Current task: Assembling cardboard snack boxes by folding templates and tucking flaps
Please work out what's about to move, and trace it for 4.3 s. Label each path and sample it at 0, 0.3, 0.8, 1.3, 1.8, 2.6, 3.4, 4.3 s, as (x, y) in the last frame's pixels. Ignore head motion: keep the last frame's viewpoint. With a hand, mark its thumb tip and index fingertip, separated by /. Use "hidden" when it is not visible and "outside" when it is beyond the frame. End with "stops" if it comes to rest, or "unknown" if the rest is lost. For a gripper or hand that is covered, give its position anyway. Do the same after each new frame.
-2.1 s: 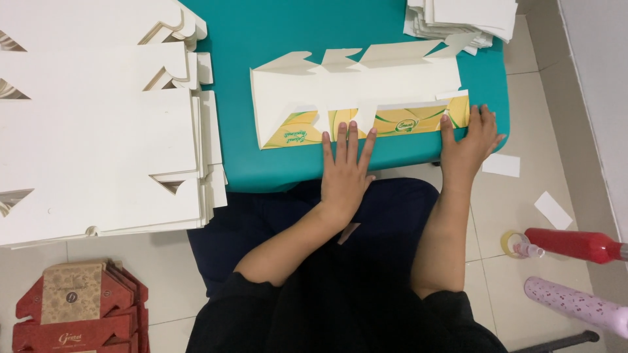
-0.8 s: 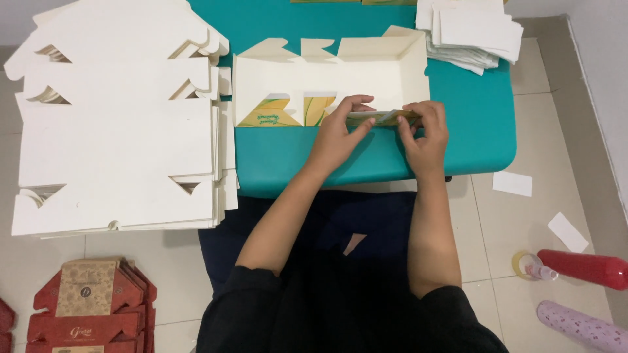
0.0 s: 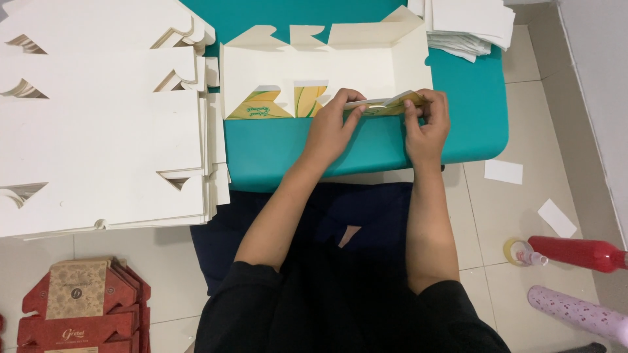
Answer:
yellow and white cardboard snack box: (326, 71) (321, 70) (318, 70) (318, 70) (322, 69) (333, 66) (334, 64) (362, 78)
left hand: (363, 107)/(362, 102) (363, 108)/(361, 102) (363, 108)/(363, 100) (302, 118)/(288, 92) (311, 111)/(309, 112) (343, 96)/(346, 98) (363, 100)/(366, 102) (338, 119)/(343, 110)
right hand: (412, 99)/(413, 93) (402, 100)/(399, 84) (396, 104)/(386, 90) (397, 105)/(385, 90) (398, 103)/(387, 86) (398, 104)/(386, 87) (396, 105)/(385, 90) (442, 96)/(451, 71)

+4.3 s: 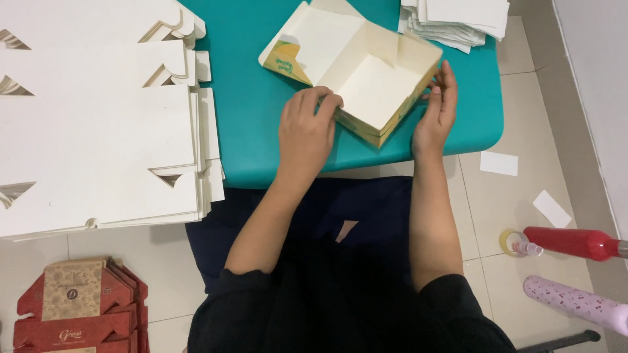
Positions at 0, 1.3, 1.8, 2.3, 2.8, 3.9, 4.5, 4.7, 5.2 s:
yellow and white cardboard snack box: (355, 71) (368, 62) stops
left hand: (331, 113)/(337, 104) (334, 108)/(330, 103) (329, 102)/(323, 97) (327, 101)/(327, 93) (332, 115)/(338, 100) (337, 109)/(337, 101) (327, 103)/(323, 98) (322, 100)/(317, 95) (332, 107)/(332, 109)
right hand: (436, 88)/(444, 63) (358, 108)/(354, 105) (407, 106)/(408, 101) (400, 108)/(403, 105) (381, 106)/(379, 102) (357, 107)/(345, 93) (355, 110)/(346, 99) stops

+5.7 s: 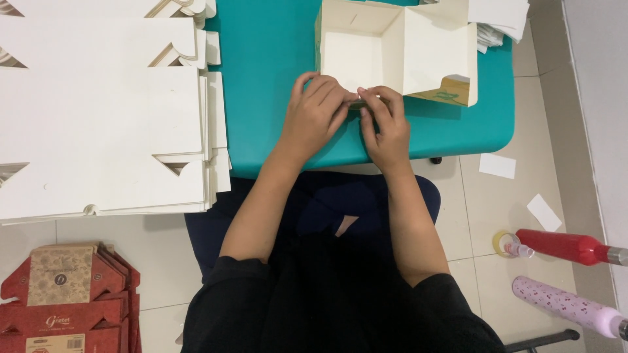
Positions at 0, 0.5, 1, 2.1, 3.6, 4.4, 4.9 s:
yellow and white cardboard snack box: (392, 54) (356, 61) (346, 40) (341, 22) (355, 58) (352, 64) (350, 64)
left hand: (351, 98)/(352, 97) (289, 69)/(280, 51) (314, 89)/(313, 63) (303, 75)/(301, 40) (322, 55)/(303, 11) (309, 62)/(301, 4) (304, 63)/(305, 6)
right hand: (363, 107)/(358, 89) (348, 142)/(371, 113) (393, 91)/(410, 57) (373, 10)/outside (405, 58)/(399, 14) (398, 89)/(398, 27) (399, 87)/(398, 26)

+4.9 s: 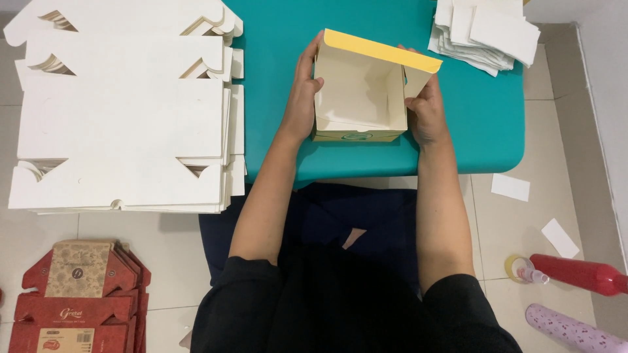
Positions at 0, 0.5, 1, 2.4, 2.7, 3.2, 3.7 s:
yellow and white cardboard snack box: (363, 88) (365, 89) (370, 84) (370, 81) (372, 80) (371, 81) outside
left hand: (320, 87)/(324, 36) (323, 90)/(323, 34) (340, 85)/(333, 45) (328, 117)/(327, 104) (329, 117)/(328, 105) (329, 114)/(326, 107) (371, 85)/(313, 27)
right hand: (409, 110)/(409, 55) (408, 112)/(407, 56) (386, 91)/(403, 60) (413, 107)/(427, 74) (417, 106)/(427, 73) (406, 110)/(426, 73) (415, 61)/(442, 23)

